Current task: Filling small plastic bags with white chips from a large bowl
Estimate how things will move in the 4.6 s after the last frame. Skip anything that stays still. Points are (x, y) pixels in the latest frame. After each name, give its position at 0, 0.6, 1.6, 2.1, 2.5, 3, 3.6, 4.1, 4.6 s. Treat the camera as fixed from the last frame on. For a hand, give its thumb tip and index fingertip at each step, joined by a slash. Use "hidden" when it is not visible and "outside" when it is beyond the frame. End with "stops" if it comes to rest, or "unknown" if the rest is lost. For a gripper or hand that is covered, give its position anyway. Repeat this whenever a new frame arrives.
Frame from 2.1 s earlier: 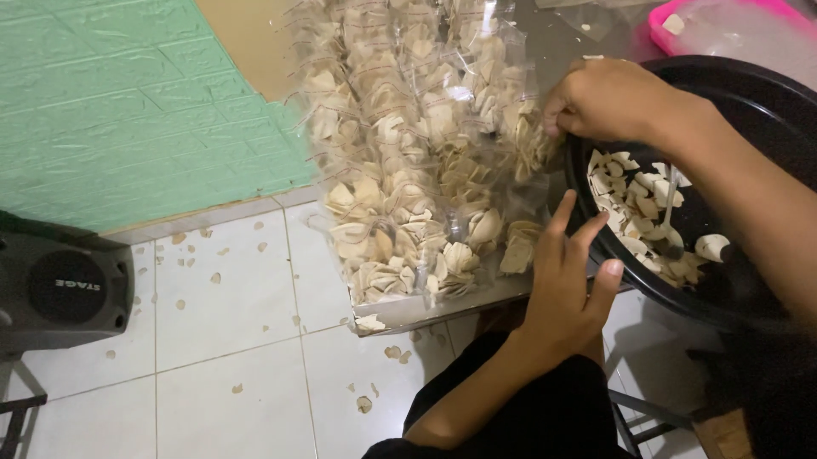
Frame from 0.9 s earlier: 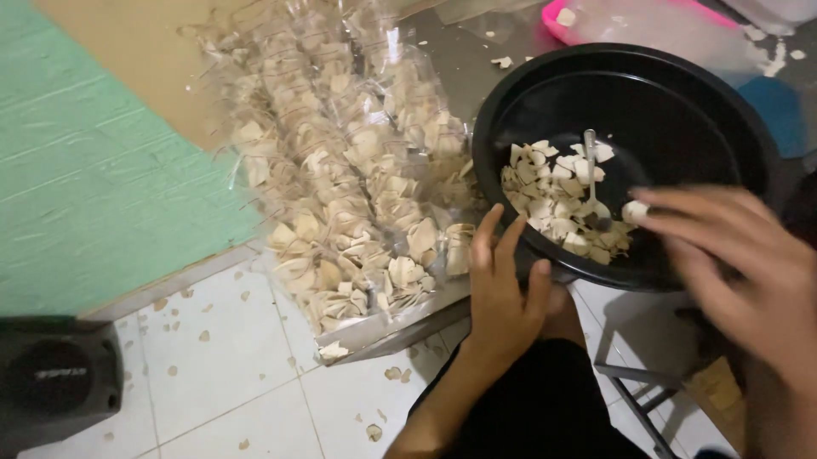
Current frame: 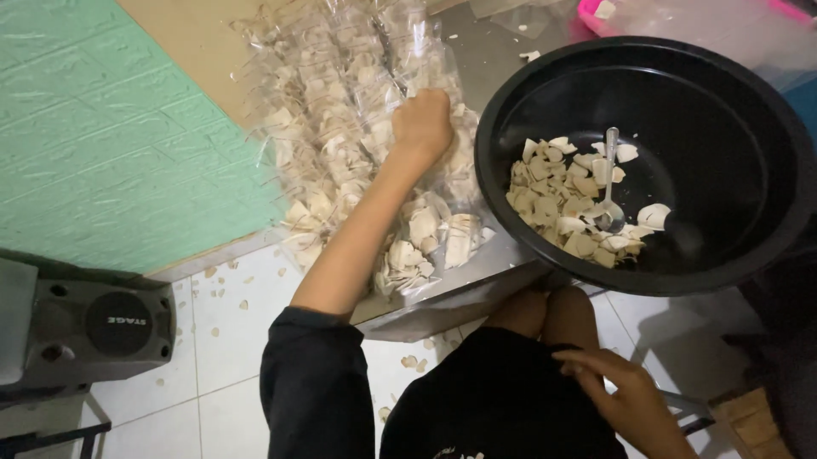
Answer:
small clear plastic bag: hidden hidden hidden hidden hidden (767, 15) (792, 4) outside (522, 249)
left hand: (429, 121)/(437, 110) (459, 127)/(443, 124) (440, 118)/(443, 110) (428, 111)/(437, 110) (462, 67)/(444, 65) (785, 31)/(790, 18) outside/(780, 5) outside/(771, 9) (479, 256)/(480, 267)
right hand: (579, 370)/(556, 355) (572, 365)/(556, 349) (569, 370)/(551, 353) (564, 368)/(546, 354) (551, 352)/(540, 333) (538, 348)/(544, 326) (544, 343)/(540, 329) (557, 334)/(556, 321) (610, 343)/(545, 301)

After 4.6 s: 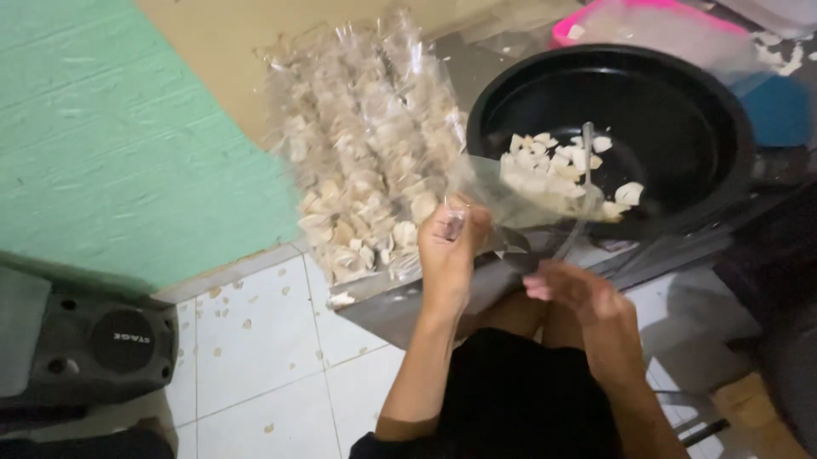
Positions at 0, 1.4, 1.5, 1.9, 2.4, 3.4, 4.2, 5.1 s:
small clear plastic bag: (517, 204) (500, 263) (506, 261) (503, 289) (512, 278) (574, 304) (527, 306) (520, 299)
left hand: (479, 210)/(480, 226) (462, 305)/(467, 273) (468, 300)/(474, 278) (473, 287)/(479, 294) (494, 287)/(479, 317) (536, 324)/(546, 309) (498, 297)/(513, 277) (538, 343)/(538, 339)
right hand: (602, 289)/(542, 268) (494, 343)/(489, 321) (496, 344)/(491, 322) (498, 332)/(491, 317) (511, 345)/(496, 321) (583, 322)/(567, 315) (592, 333)/(530, 291) (591, 332)/(530, 290)

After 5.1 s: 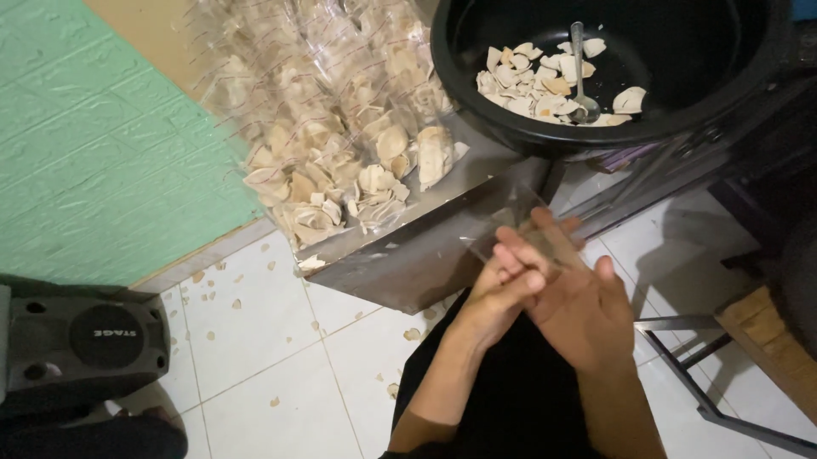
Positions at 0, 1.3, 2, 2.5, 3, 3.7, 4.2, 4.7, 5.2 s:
small clear plastic bag: (517, 232) (520, 59) (511, 41) (504, 44) (505, 31) (503, 29) (507, 35) (520, 39) (518, 23)
metal spoon: (580, 77) hidden (605, 112) (620, 26) (607, 54) (589, 94) (660, 28) (545, 11) outside
left hand: (542, 280)/(541, 276) (482, 3)/outside outside outside outside outside outside outside outside
right hand: (607, 257)/(529, 219) (682, 120)/(652, 112) (612, 88)/(611, 82) (664, 14)/(661, 17) (569, 104)/(557, 120) (622, 85)/(583, 99) (724, 22)/(677, 25) (560, 8)/(596, 21) outside

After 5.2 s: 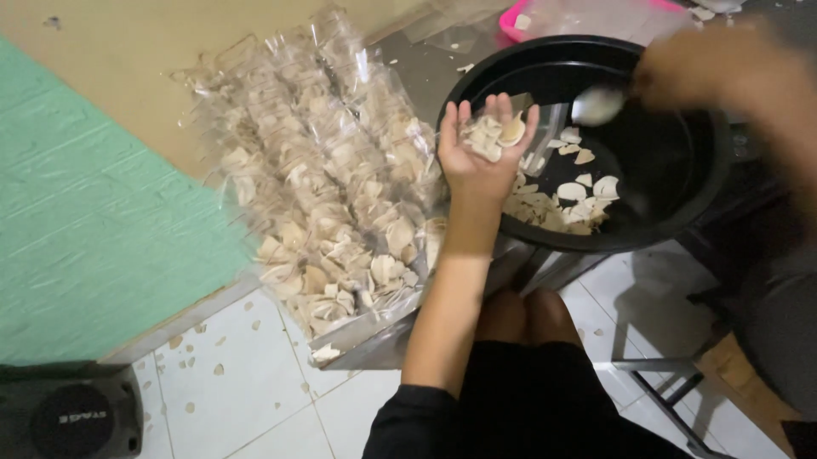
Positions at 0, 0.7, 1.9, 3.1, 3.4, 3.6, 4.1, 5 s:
small clear plastic bag: (508, 134) (501, 136) (500, 136) (495, 121) (501, 133) (498, 130) (497, 138) (507, 142)
metal spoon: (615, 99) hidden (613, 107) (609, 41) (589, 85) (577, 111) (552, 167) (634, 66)
left hand: (453, 105)/(466, 99) (445, 107)/(462, 102) (447, 107)/(459, 107) (451, 105)/(473, 87) (449, 111)/(467, 92) (451, 111)/(457, 103) (446, 119)/(455, 100) (457, 120)/(492, 103)
right hand: (649, 101)/(653, 96) (546, 178)/(552, 187) (654, 96)/(634, 107) (655, 48)/(653, 40) (585, 135)/(578, 128) (564, 163)/(559, 160) (586, 158)/(562, 163) (666, 46)/(668, 46)

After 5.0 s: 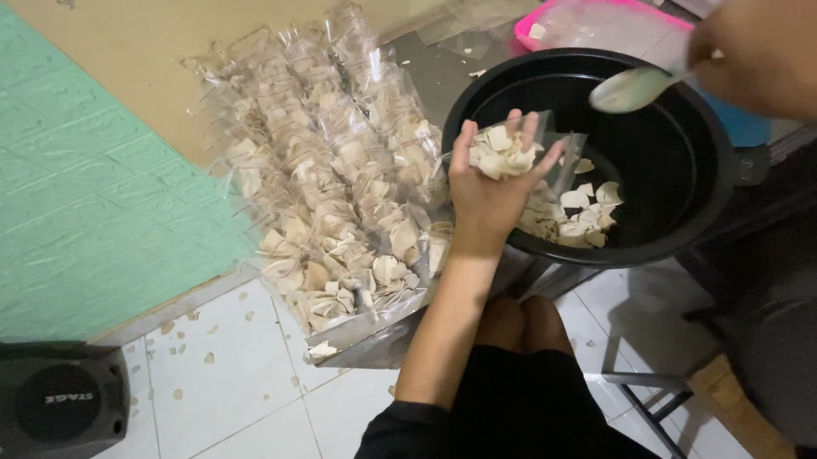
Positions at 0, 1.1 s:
metal spoon: (654, 84) (563, 187)
left hand: (473, 128)/(508, 112) (458, 124)/(469, 106)
right hand: (688, 66)/(689, 67) (599, 182)/(576, 184)

